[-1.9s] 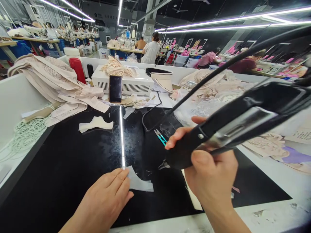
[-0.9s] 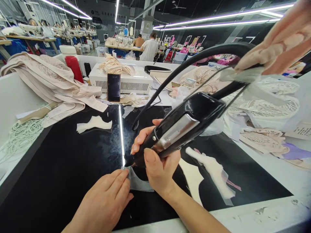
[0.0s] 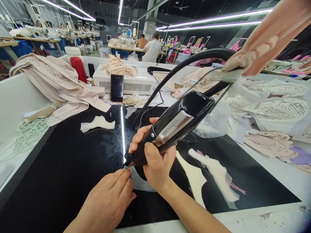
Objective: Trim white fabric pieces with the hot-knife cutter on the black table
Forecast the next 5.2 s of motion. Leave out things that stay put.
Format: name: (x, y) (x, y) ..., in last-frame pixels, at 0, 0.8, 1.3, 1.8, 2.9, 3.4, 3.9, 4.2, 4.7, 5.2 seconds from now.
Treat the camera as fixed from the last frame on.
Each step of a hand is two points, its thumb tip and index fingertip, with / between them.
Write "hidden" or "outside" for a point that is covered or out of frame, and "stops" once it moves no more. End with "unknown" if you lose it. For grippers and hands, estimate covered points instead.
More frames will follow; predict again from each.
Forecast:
black hot-knife cutter: (173, 126) (210, 116) (243, 151) (259, 161) (269, 160) (173, 149) (169, 150) (167, 150) (165, 156) (167, 153)
translucent white fabric piece: (137, 182) (135, 181) (136, 181) (136, 181) (139, 182) (112, 187) (112, 191) (114, 192) (113, 194) (113, 194)
left hand: (136, 192)/(133, 179) (138, 199)/(137, 180) (134, 201)/(136, 182) (136, 203)/(136, 183) (129, 189)/(139, 175) (105, 192)/(111, 177) (107, 193)/(109, 187) (106, 194)/(107, 195) (105, 194)/(111, 194) (103, 207)/(110, 200)
right hand: (143, 141)/(151, 126) (150, 141)/(179, 126) (184, 174)/(195, 146) (196, 172)/(209, 145) (205, 178)/(207, 143) (127, 178)/(144, 140) (117, 172)/(140, 148) (112, 175)/(139, 145) (111, 186)/(133, 161) (113, 179)/(135, 153)

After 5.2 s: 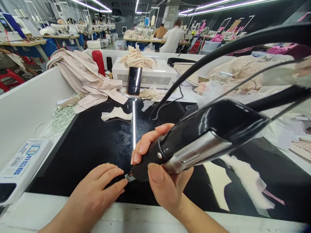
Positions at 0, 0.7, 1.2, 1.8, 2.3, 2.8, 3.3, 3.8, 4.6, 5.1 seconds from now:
black hot-knife cutter: (197, 140) (204, 147) (230, 143) (226, 128) (208, 126) (206, 136) (195, 145) (242, 130) (218, 130) (230, 143)
translucent white fabric piece: (129, 177) (127, 177) (135, 172) (144, 170) (142, 170) (140, 173) (134, 177) (143, 165) (141, 164) (140, 166)
left hand: (122, 186)/(127, 182) (115, 181)/(123, 180) (121, 172)/(131, 171) (132, 184)/(147, 160) (135, 191)/(146, 160) (135, 192)/(147, 158) (136, 193)/(148, 161) (125, 161)/(126, 165) (141, 182)/(148, 159) (140, 182)/(149, 158)
right hand: (141, 157)/(160, 140) (148, 167)/(162, 142) (168, 165)/(178, 132) (175, 143)/(183, 121) (165, 138)/(176, 120) (163, 148)/(172, 128) (152, 159)/(162, 133) (190, 140)/(199, 120) (167, 139)/(184, 130) (176, 151)/(191, 135)

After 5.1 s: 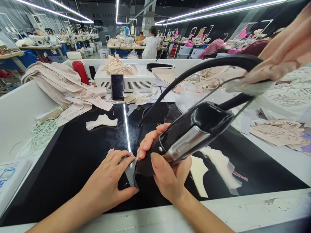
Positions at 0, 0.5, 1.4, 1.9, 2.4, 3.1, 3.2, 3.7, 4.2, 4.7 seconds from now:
black hot-knife cutter: (187, 136) hidden (225, 142) hidden hidden hidden hidden hidden hidden hidden
translucent white fabric piece: (130, 170) (130, 169) (138, 181) (139, 179) (139, 178) (138, 174) (138, 175) (139, 178) (143, 178) (143, 180)
left hand: (132, 186)/(137, 161) (133, 185)/(136, 160) (131, 180)/(139, 181) (130, 185)/(140, 181) (130, 185)/(140, 180) (130, 198)/(141, 184) (131, 200)/(141, 185) (134, 201)/(138, 190) (135, 199)/(148, 190) (135, 199)/(148, 191)
right hand: (149, 150)/(161, 133) (160, 169)/(169, 139) (178, 151)/(186, 130) (171, 176)/(177, 144) (167, 164)/(176, 140) (163, 171)/(171, 144) (164, 175)/(170, 146) (168, 175)/(177, 145) (192, 174)/(196, 144) (195, 168)/(202, 143)

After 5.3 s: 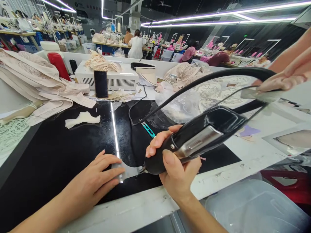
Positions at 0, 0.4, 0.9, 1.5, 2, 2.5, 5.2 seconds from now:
black hot-knife cutter: (197, 138) (190, 138) (188, 101) stops
translucent white fabric piece: (127, 171) (121, 172) (121, 166) (93, 131) (88, 117) (88, 118) (86, 120)
left hand: (115, 178)/(127, 171) (114, 168)/(119, 163) (114, 163)/(116, 164) (91, 128)/(90, 126) (83, 114)/(83, 117) (85, 118)/(84, 121) (146, 168)/(144, 171)
right hand: (164, 149)/(172, 131) (160, 144)/(167, 129) unknown

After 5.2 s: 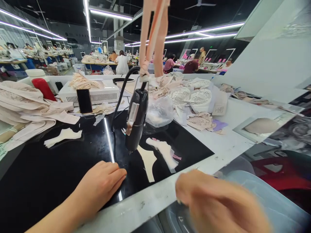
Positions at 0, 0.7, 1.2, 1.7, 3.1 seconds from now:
translucent white fabric piece: (148, 160) (147, 159) (148, 159) (159, 121) (98, 178)
left hand: (124, 174)/(125, 178) (138, 179)/(143, 180) (140, 180)/(146, 172) (141, 179)/(147, 171) (95, 167)/(90, 174)
right hand: (182, 179)/(173, 175) (152, 170)/(150, 174) (156, 162)/(152, 167) (176, 120)/(169, 122) (109, 172)/(112, 177)

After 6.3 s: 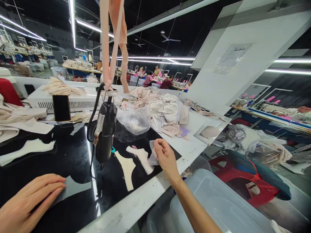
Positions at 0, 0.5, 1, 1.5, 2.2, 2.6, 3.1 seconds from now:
translucent white fabric piece: (154, 153) (110, 186) (59, 200) (63, 192) (68, 179) (66, 177) (60, 176)
right hand: (154, 141)/(154, 146) (111, 174)/(114, 179) (57, 190)/(63, 179) (76, 174)/(73, 190) (83, 165)/(87, 170) (86, 164)/(92, 173) (84, 168)/(87, 171)

